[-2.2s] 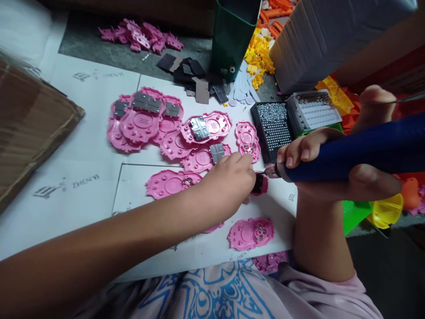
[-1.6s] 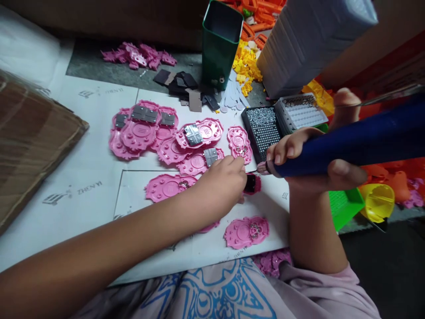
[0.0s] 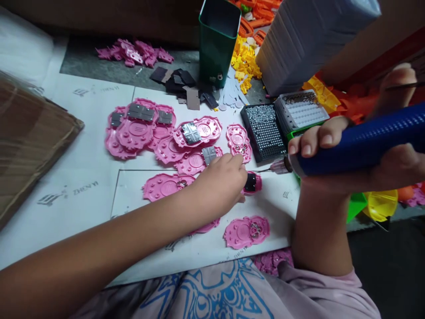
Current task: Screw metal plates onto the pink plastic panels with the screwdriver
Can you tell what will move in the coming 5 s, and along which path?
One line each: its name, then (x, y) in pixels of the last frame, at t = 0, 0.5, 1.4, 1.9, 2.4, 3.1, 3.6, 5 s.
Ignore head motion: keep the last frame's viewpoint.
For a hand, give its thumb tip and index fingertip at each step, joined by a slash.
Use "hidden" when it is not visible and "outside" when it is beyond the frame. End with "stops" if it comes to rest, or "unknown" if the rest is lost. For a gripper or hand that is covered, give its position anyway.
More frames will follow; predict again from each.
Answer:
blue electric screwdriver: (359, 144) (313, 160) (329, 173) (330, 167) (330, 161) (324, 174) (352, 173) outside
pink plastic panel: (207, 226) (207, 226) hidden hidden hidden hidden hidden (202, 213)
left hand: (240, 195)/(238, 179) (237, 188)/(238, 182) (244, 191)/(241, 193) (248, 189)/(243, 191) (239, 187)/(238, 183) (236, 186)/(239, 186) (237, 186)/(239, 185) (198, 230)/(197, 216)
right hand: (408, 145)/(421, 91) (365, 192)/(331, 109) (404, 214)/(405, 101) unknown

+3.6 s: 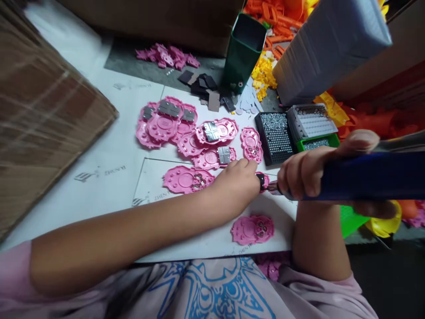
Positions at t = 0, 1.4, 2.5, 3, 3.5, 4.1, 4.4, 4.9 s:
blue electric screwdriver: (362, 177) outside outside outside outside outside outside outside
pink plastic panel: hidden (214, 205) (261, 187) stops
dark metal plate: hidden hidden hidden hidden hidden (226, 99) (262, 127) (250, 183)
left hand: (247, 185)/(248, 185) (209, 222)/(210, 209) unknown
right hand: (415, 218)/(386, 143) (394, 176)/(376, 133) (393, 176)/(395, 111) (396, 177)/(398, 114) (395, 174)/(397, 111) (384, 163)/(378, 106) (398, 166)/(383, 114) (392, 164)/(372, 122)

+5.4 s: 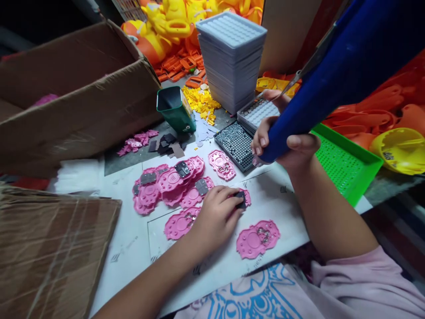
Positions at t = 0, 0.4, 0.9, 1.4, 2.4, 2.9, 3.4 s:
blue electric screwdriver: (335, 75) (327, 69) (288, 91) (281, 101) (275, 100) (269, 127) (258, 137)
right hand: (288, 140)/(267, 119) (274, 116)/(273, 115) (260, 122)/(257, 126) (262, 125)/(259, 124) (252, 126)/(253, 122) (271, 125)/(266, 104) (263, 141)/(257, 143)

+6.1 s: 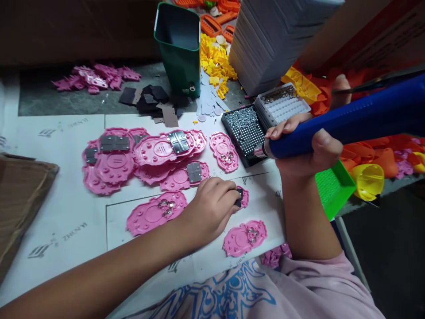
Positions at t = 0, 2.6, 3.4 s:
blue electric screwdriver: (349, 122) (304, 199) (382, 109)
pink plastic panel: (240, 198) (240, 198) (229, 190)
left hand: (235, 203)/(238, 201) (234, 204)/(240, 200) (243, 223)/(245, 206)
right hand: (315, 132)/(314, 113) (343, 230)/(309, 187) (316, 128)/(301, 129)

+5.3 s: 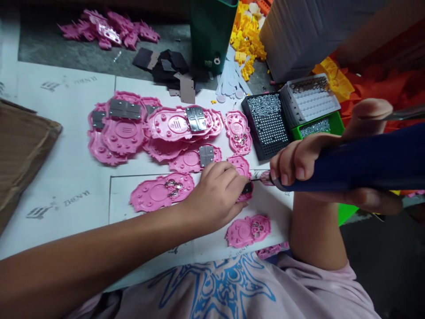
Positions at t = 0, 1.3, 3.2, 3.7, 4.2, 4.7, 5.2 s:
blue electric screwdriver: hidden (353, 197) hidden (421, 108) (410, 109) (419, 144) hidden
pink plastic panel: (239, 177) (241, 174) (242, 175) (249, 182) (252, 184) stops
left hand: (247, 198)/(245, 186) (244, 192)/(241, 193) (244, 202)/(246, 191) (237, 208)/(250, 199) (234, 197)/(253, 189) (250, 193)/(251, 181) (247, 189)/(245, 191)

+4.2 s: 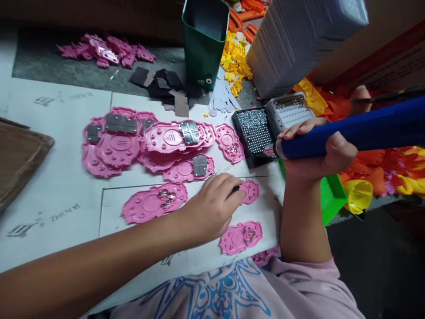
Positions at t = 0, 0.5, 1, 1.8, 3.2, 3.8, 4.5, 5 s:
blue electric screwdriver: (355, 131) (361, 158) (343, 197) (323, 180) (365, 175) (416, 146) outside outside
pink plastic panel: (243, 191) (242, 192) (243, 193) (243, 194) (248, 200) (92, 120) (110, 145) (110, 145)
pink plastic panel: (155, 203) (155, 203) (155, 203) (155, 203) (155, 203) (155, 203) (155, 200) (173, 209)
dark metal plate: (235, 190) (234, 194) (235, 193) (235, 196) (238, 205) (74, 124) (104, 152) (104, 152)
left hand: (227, 205)/(244, 196) (241, 201)/(242, 189) (238, 197)/(236, 199) (239, 204)/(242, 182) (242, 206)/(247, 185) (113, 134)/(55, 87) (159, 207)/(144, 174) (170, 223)/(170, 195)
right hand: (332, 136)/(316, 135) (383, 160)/(387, 131) (388, 243)/(388, 141) (324, 206)/(336, 158) (377, 188)/(387, 171) (341, 167)/(353, 140) (356, 158)/(350, 125) (383, 142)/(383, 106)

